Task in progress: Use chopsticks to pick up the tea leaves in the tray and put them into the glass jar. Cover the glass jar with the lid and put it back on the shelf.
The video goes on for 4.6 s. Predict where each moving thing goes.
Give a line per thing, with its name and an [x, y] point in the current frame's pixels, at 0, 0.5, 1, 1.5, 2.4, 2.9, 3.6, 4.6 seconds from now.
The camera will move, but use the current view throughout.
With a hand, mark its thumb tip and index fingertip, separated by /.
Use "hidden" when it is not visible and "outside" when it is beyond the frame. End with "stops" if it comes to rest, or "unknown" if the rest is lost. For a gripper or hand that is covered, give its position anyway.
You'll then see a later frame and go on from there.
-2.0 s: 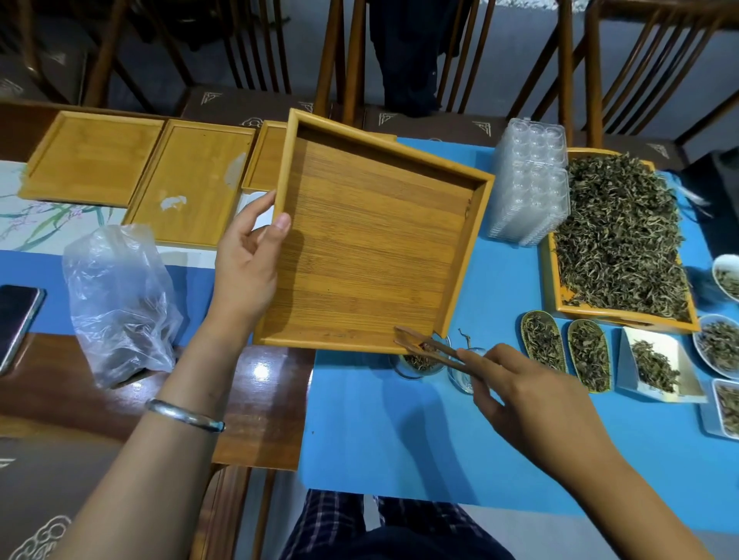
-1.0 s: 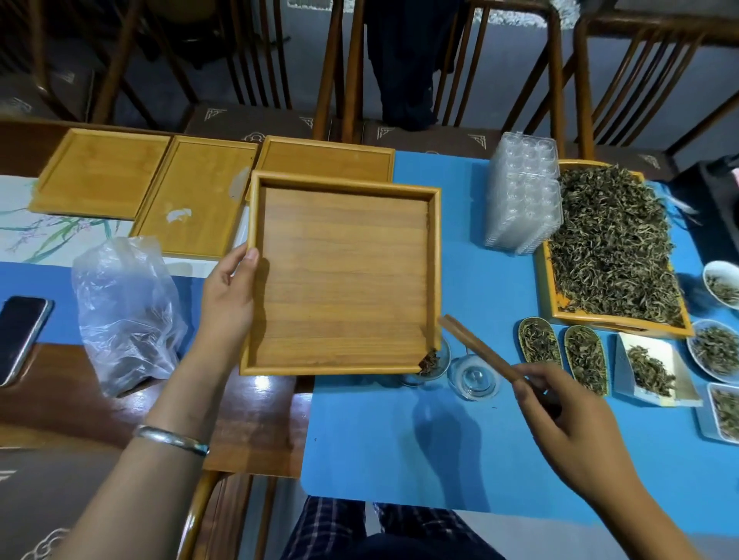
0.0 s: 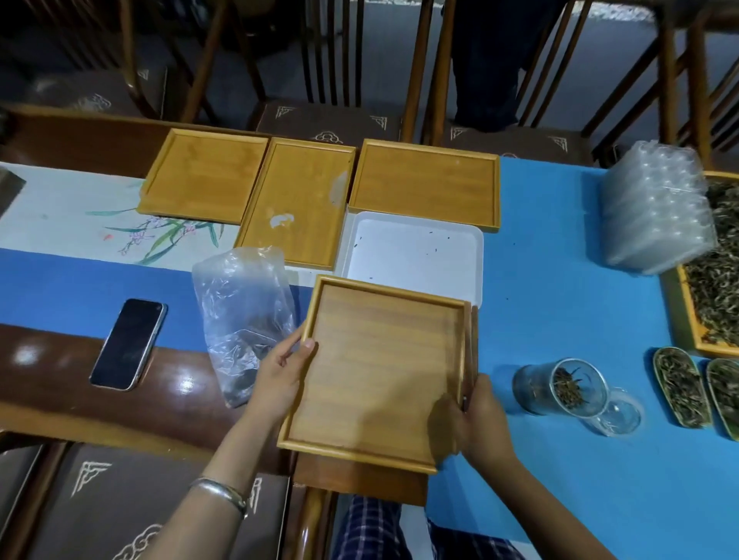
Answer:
square bamboo tray with raised rim: [380, 372] [391, 379] stops
wooden chopstick-like tea tongs: [471, 356] [475, 363] [477, 361] [529, 366] [674, 405] [651, 387] [661, 395] [679, 400]
glass jar of tea leaves: [561, 388] [561, 388] [561, 388] [561, 388] [554, 383] [542, 367] [555, 371] [561, 378]
left hand: [310, 341]/[313, 324] [331, 352]/[338, 343] [333, 351]/[327, 340] [346, 337]/[349, 321] [581, 418]/[568, 360] [566, 408]/[553, 341] [582, 415]/[570, 347] [589, 424]/[581, 354]
right hand: [448, 395]/[464, 399] [466, 401]/[476, 409] [463, 400]/[475, 406] [536, 401]/[536, 428] [695, 429]/[692, 419] [711, 449]/[731, 434] [684, 395]/[677, 391] [688, 397]/[710, 410]

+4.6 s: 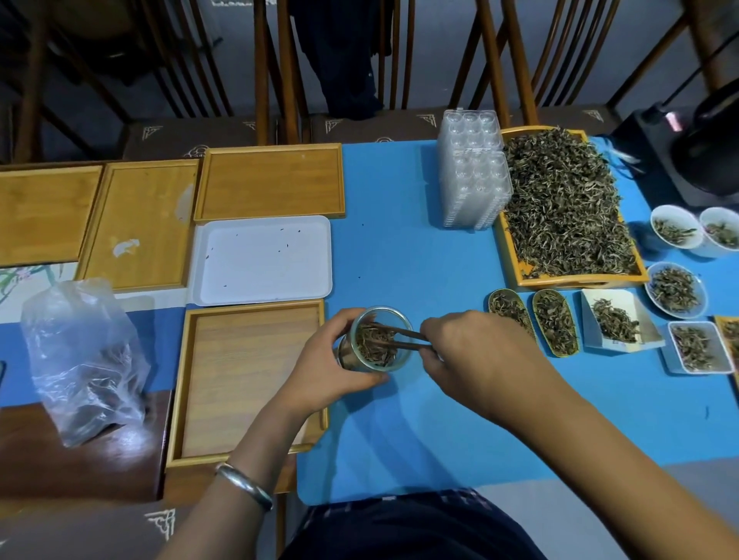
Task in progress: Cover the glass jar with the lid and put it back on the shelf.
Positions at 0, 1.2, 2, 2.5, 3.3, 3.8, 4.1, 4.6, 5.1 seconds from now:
wooden chopstick-like tea tongs: [410, 339] [422, 350] [436, 301] [317, 253] [327, 277] stops
glass jar of tea leaves: [373, 342] [370, 342] [354, 341] [303, 330] [307, 337] [367, 330] [383, 335] [386, 346] [405, 336]
round glass jar lid: [450, 358] [450, 358] [450, 358] [450, 358] [450, 358] [451, 354] [451, 360] [460, 366] [454, 286]
left hand: [388, 377]/[376, 316] [383, 374]/[373, 310] [372, 376]/[351, 318] [321, 358]/[290, 315] [326, 366]/[298, 320] [386, 362]/[362, 311] [403, 372]/[385, 317] [403, 382]/[385, 331] [425, 373]/[407, 316]
right hand: [419, 335]/[433, 342] [427, 336]/[431, 341] [460, 320]/[457, 306] [332, 266]/[329, 258] [368, 269]/[373, 251] [433, 359]/[458, 326] [441, 335]/[458, 354] [460, 343]/[444, 367] [472, 265]/[436, 268]

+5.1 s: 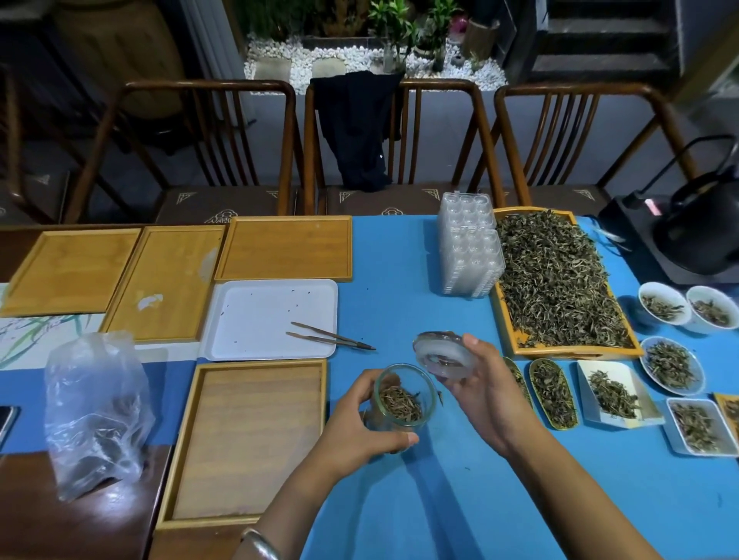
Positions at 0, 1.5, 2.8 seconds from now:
glass jar of tea leaves: [400, 401] [400, 424] [403, 442]
round glass jar lid: [446, 354] [426, 378] [426, 382]
left hand: [417, 439]/[402, 381] [426, 432]/[420, 368] [430, 428]/[434, 378]
right hand: [460, 336]/[429, 337] [400, 413]/[395, 328] [396, 387]/[396, 359]

